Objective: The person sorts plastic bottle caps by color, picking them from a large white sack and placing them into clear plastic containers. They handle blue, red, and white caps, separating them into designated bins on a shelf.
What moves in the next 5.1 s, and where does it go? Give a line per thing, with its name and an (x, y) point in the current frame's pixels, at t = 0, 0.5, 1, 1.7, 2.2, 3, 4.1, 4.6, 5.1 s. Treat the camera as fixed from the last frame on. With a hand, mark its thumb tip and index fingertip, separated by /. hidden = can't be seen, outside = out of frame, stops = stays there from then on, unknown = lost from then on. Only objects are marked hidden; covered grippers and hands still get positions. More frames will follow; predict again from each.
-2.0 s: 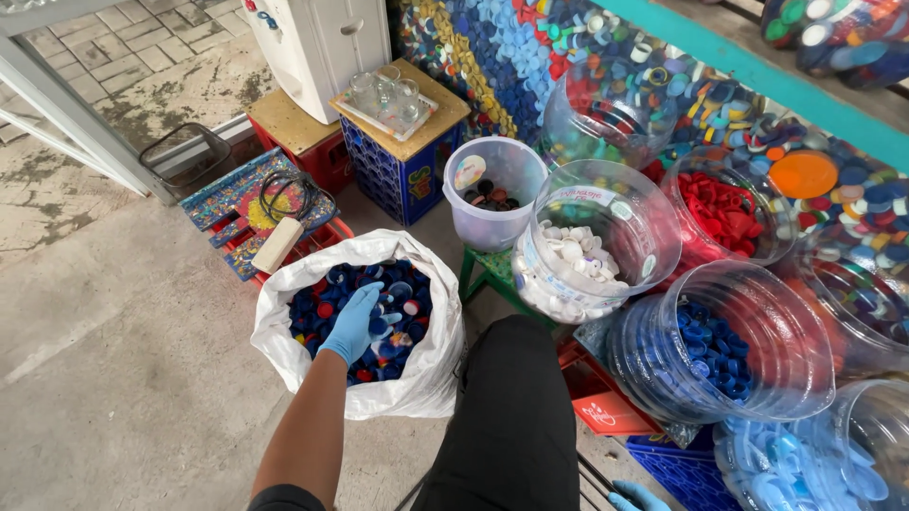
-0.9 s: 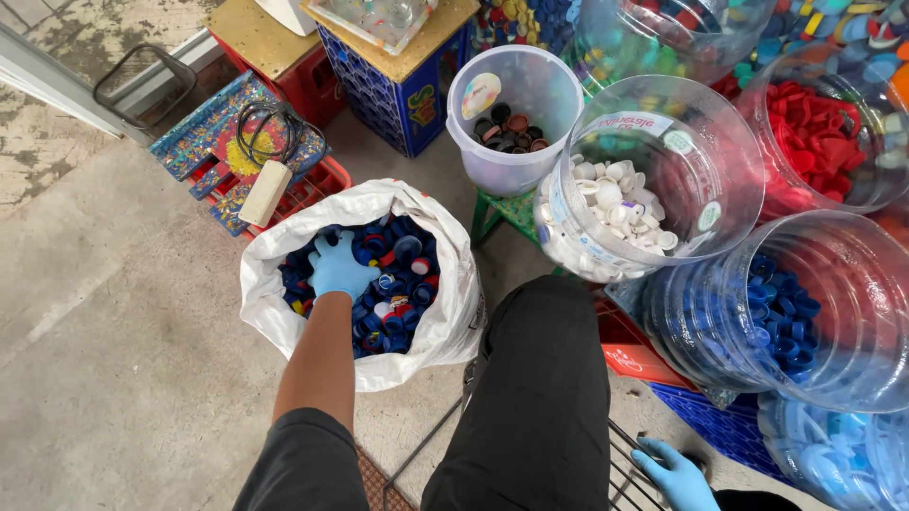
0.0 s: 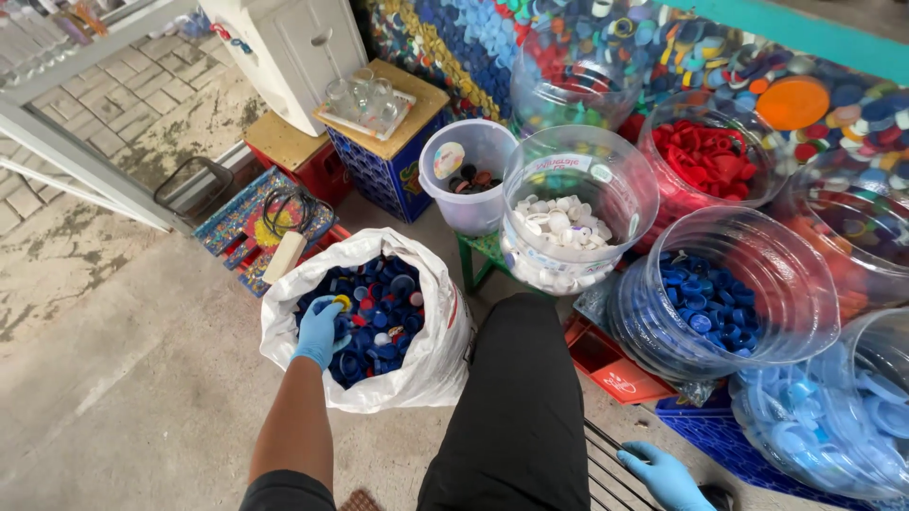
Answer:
handful of mostly dark blue bottle caps: hidden hidden (345, 317) (363, 284) (649, 381) (646, 382) (649, 386) (657, 399) (662, 402)
left hand: (339, 303)/(338, 300) (340, 297)/(337, 302) (341, 290)/(343, 299) (378, 272)/(380, 281) (677, 378)/(665, 380) (668, 381)/(658, 396) (675, 397)/(641, 394) (666, 411)/(671, 414) (657, 415)/(655, 414)
right hand: (617, 450)/(621, 449) (618, 451)/(621, 448) (622, 454)/(623, 449) (621, 447)/(623, 442) (636, 424)/(626, 397) (635, 435)/(624, 421) (818, 332)/(833, 289) (654, 407)/(658, 394) (655, 410)/(660, 395)

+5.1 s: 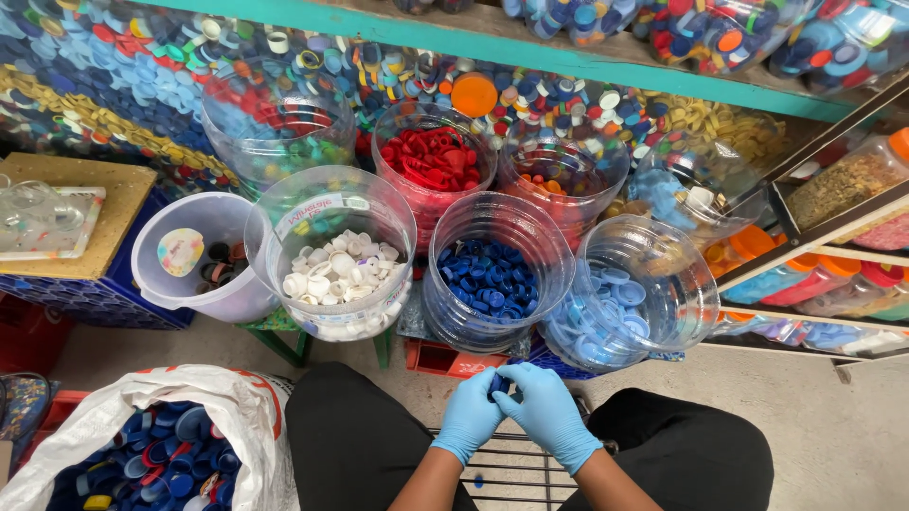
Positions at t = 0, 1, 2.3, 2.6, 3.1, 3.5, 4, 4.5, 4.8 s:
small orange bottle cap: hidden (538, 300) (469, 288) (469, 288) (469, 288) (469, 288) (469, 288) (455, 270) (426, 229)
left hand: (500, 398)/(499, 399) (516, 393)/(504, 398) (505, 374)/(510, 374) (501, 385)/(502, 375) (505, 363)/(498, 374) (506, 365)/(501, 379) (509, 365)/(505, 377) stops
right hand: (497, 396)/(495, 380) (550, 308)/(572, 272) (499, 299)/(507, 292) (515, 306)/(517, 309) (509, 292)/(497, 281) (516, 272)/(499, 275) (508, 291)/(497, 294) (495, 303)/(495, 302) (490, 280)/(496, 281)

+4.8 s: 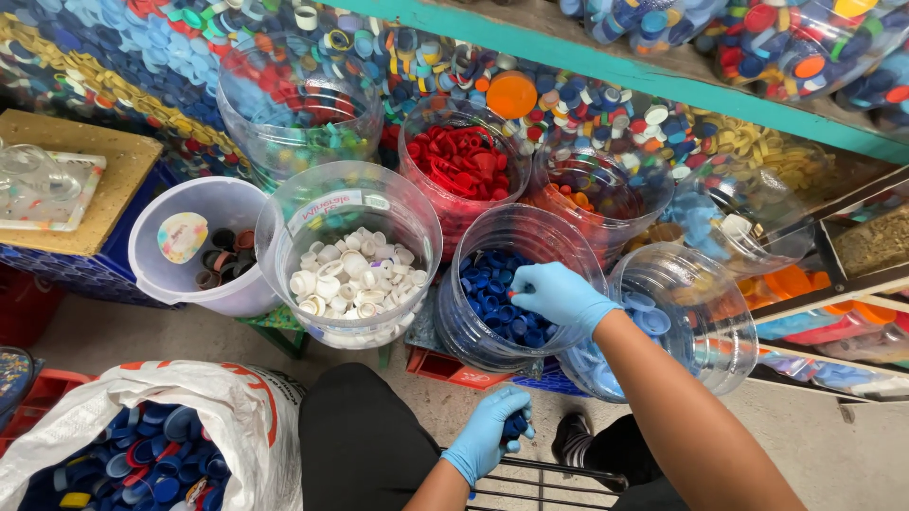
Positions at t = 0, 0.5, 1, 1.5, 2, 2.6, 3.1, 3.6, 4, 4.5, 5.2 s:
small orange bottle cap: (511, 294) (653, 179) (665, 172) hidden hidden hidden hidden hidden hidden hidden hidden
dark blue bottle cap: hidden hidden hidden hidden hidden hidden hidden hidden (545, 410) (675, 315) hidden
left hand: (529, 393)/(525, 403) (529, 392)/(524, 405) (528, 393)/(526, 407) (525, 390)/(525, 405) (522, 392)/(521, 406) (525, 393)/(525, 407) (519, 389)/(526, 399) (506, 380)/(512, 399) stops
right hand: (513, 298)/(519, 299) (617, 187)/(619, 175) (650, 175)/(690, 134) (601, 239)/(587, 225) (494, 313)/(480, 325) (636, 171)/(633, 165) (644, 234)/(638, 211) (518, 432)/(508, 400) (539, 420)/(542, 402) (659, 322)/(687, 310) (607, 309)/(646, 266)

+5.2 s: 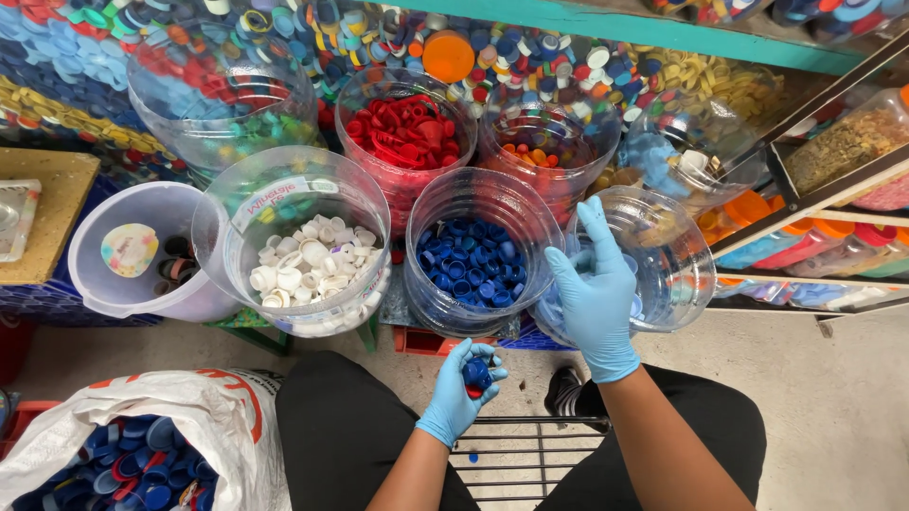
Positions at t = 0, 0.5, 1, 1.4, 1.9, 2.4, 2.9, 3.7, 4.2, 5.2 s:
dark blue bottle cap: hidden hidden (508, 306) (555, 236) hidden hidden hidden hidden hidden hidden
dark blue bottle cap: hidden hidden hidden hidden hidden hidden (493, 349) (538, 250) hidden hidden
right hand: (552, 253)/(584, 205) (476, 385)/(465, 359) (503, 316)/(510, 293) (550, 253)/(567, 210) (490, 357)/(489, 337) (477, 385)/(472, 347) (485, 359)/(491, 322) (526, 260)/(543, 221) (523, 280)/(521, 248) (517, 317)/(503, 288)

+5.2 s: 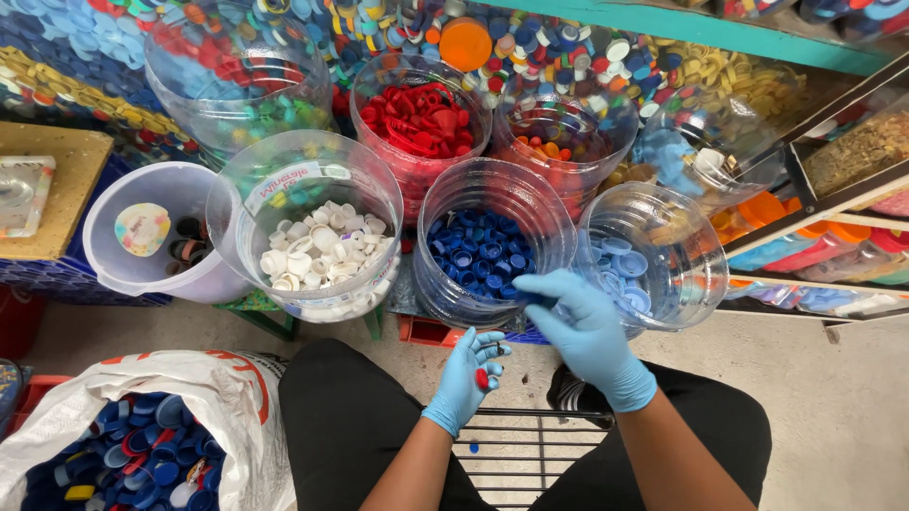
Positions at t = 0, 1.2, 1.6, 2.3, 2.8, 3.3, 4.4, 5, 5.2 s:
red bottle cap: (481, 378) (524, 365) (509, 134) hidden hidden hidden hidden hidden hidden
handful of blue, red and white bottle caps: hidden hidden hidden hidden hidden hidden (119, 457) (73, 465) (65, 468)
left hand: (472, 326)/(502, 337) (528, 371)/(543, 361) (529, 118)/(559, 116) (272, 199)/(263, 161) (59, 459)/(61, 447) (203, 438)/(142, 426) (140, 457)/(126, 464) (104, 452)/(97, 448) (98, 450)/(84, 470)
right hand: (529, 307)/(517, 278) (534, 363)/(522, 347) (521, 372)/(510, 350) (514, 413)/(507, 378) (507, 415)/(501, 387) (524, 429)/(515, 395) (531, 433)/(519, 400) (520, 439)/(509, 409) (513, 437)/(504, 406)

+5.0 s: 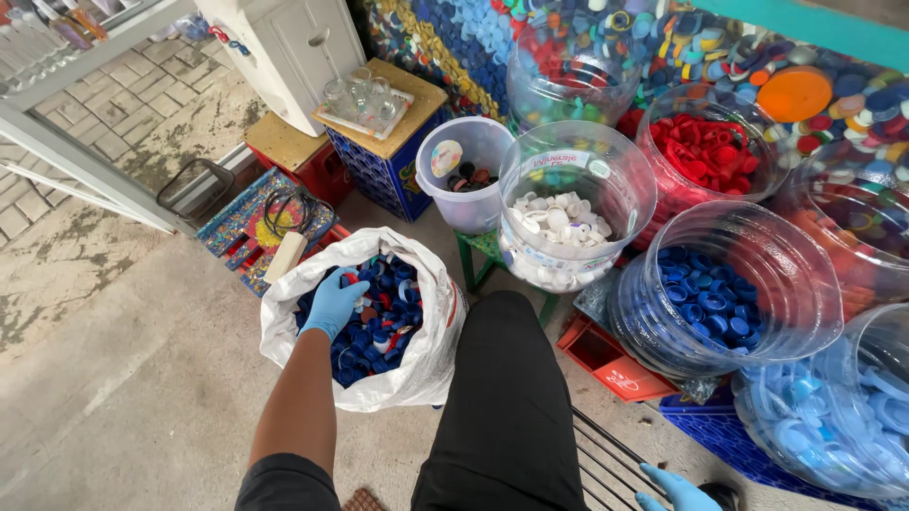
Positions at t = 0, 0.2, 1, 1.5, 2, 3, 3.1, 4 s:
handful of blue, red and white bottle caps: (351, 281) (348, 279) (579, 233) (776, 258) (786, 276) (648, 418) (646, 417) (655, 424)
left hand: (366, 284)/(363, 280) (365, 280)/(355, 287) (594, 245)/(589, 237) (782, 275)/(798, 264) (800, 295)/(809, 288) (673, 426)/(667, 415) (669, 425)/(666, 415) (683, 421)/(677, 433)
right hand: (638, 497)/(640, 464) (632, 489)/(636, 458) (622, 479)/(621, 451) (618, 470)/(615, 445) (635, 448)/(631, 421) outside outside (676, 442)/(676, 402)

